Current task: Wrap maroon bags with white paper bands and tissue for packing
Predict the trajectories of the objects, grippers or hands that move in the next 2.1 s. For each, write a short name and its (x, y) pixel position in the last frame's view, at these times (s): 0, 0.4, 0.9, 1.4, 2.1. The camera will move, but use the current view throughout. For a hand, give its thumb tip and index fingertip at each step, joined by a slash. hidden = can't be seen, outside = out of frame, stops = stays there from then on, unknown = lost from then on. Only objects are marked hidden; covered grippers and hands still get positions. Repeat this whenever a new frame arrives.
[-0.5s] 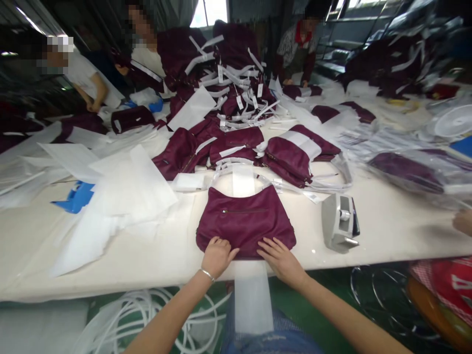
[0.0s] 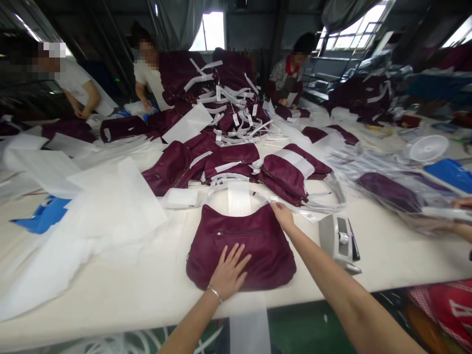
white paper band: (248, 317) (248, 317) (239, 196) (241, 228) (242, 235)
left hand: (245, 272)/(252, 255) (243, 270)/(250, 254) (243, 270)/(250, 254) (243, 270)/(251, 255) (239, 261)/(241, 251)
right hand: (272, 201)/(273, 204) (249, 206)/(248, 203) (241, 199)/(245, 194) (245, 225)/(238, 223) (259, 254)/(242, 249)

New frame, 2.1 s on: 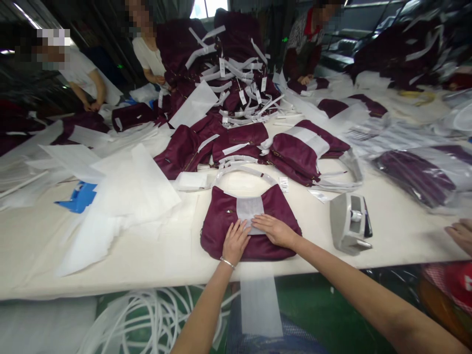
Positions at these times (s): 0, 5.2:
white paper band: (251, 214) (250, 204)
right hand: (267, 231)/(251, 226) (266, 97)/(263, 104)

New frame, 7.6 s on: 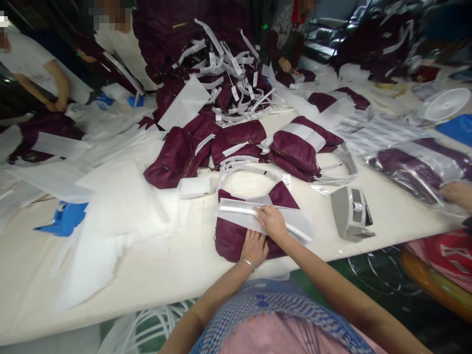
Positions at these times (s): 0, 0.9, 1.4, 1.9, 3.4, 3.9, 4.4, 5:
white tissue sheet: (265, 219) (265, 215) (265, 217) (266, 212) (267, 212) (262, 205) (263, 209) (312, 283)
left hand: (267, 243)/(267, 231) (264, 244)/(268, 232) (264, 242)/(267, 230) (263, 243)/(269, 227) (264, 243)/(269, 227) (264, 243)/(269, 228) (265, 243)/(270, 227) (267, 254)/(273, 235)
right hand: (257, 217)/(255, 209) (261, 223)/(259, 213) (272, 236)/(262, 215) (269, 216)/(267, 217) (271, 214)/(266, 208) (268, 211)/(268, 203) (269, 212)/(267, 207) (332, 279)/(320, 273)

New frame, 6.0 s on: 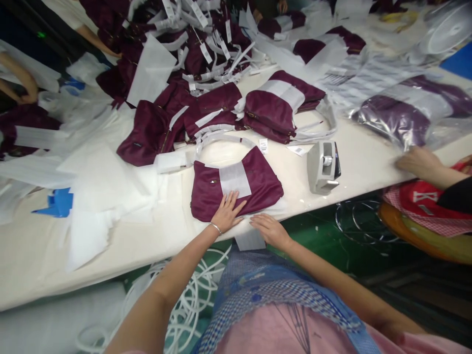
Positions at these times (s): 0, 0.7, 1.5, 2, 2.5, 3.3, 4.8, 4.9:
white paper band: (235, 181) (235, 181) (235, 186) (236, 188) stops
white tissue sheet: (247, 224) (245, 224) (239, 222) (239, 221) (233, 222) stops
left hand: (244, 219)/(247, 201) (242, 218)/(250, 207) (239, 217)/(245, 208) (241, 224)/(244, 209) (232, 205)/(233, 201) (227, 200)/(227, 199) (227, 196)/(227, 198) (227, 195)/(227, 198)
right hand: (261, 229)/(249, 224) (257, 234)/(248, 231) (254, 210)/(245, 205) (253, 210)/(249, 208) (245, 199)/(252, 201) (247, 192)/(250, 190) (253, 194)/(252, 195) (253, 194)/(252, 195)

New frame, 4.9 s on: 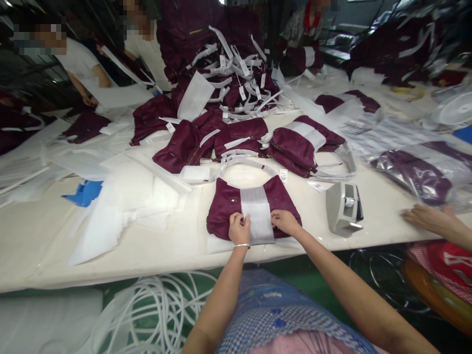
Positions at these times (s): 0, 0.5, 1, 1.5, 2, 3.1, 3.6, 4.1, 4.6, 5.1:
left hand: (247, 216)/(245, 219) (246, 215)/(243, 214) (252, 220)/(260, 213) (263, 226)/(262, 211) (263, 226)/(262, 211) (264, 226)/(261, 211) (264, 226)/(261, 211) (264, 226)/(254, 207) (263, 226)/(257, 208) (262, 225)/(262, 211)
right hand: (272, 220)/(270, 221) (267, 213)/(271, 220) (267, 213)/(271, 220) (349, 214)/(348, 210) (354, 202)/(355, 206) (352, 230)/(353, 233) (313, 235)/(309, 233) (258, 212)/(260, 210) (258, 208)/(260, 200) (319, 181)/(318, 180)

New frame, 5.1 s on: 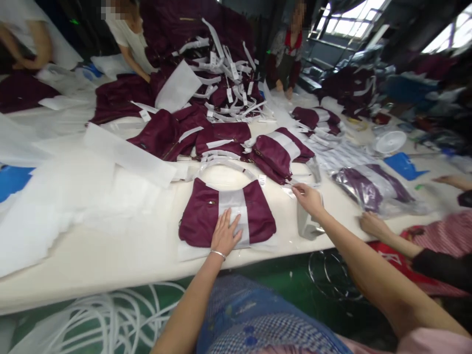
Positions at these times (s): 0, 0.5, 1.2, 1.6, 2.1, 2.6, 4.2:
maroon handbag: (227, 214) (227, 214) (227, 214) (227, 214) (227, 214) (227, 214) (239, 197)
white paper band: (234, 215) (234, 215) (234, 215) (234, 215) (234, 215) (234, 215) (244, 200)
left hand: (239, 230)/(239, 215) (240, 229)/(240, 215) (240, 229)/(240, 214) (240, 229)/(240, 214) (241, 231)/(238, 215) (241, 231)/(238, 213) (198, 191)/(192, 190)
right hand: (293, 189)/(292, 187) (315, 212)/(318, 214) (316, 237)/(316, 239) (322, 243)/(318, 239) (228, 217)/(229, 216) (221, 216)/(224, 209) (277, 182)/(271, 182)

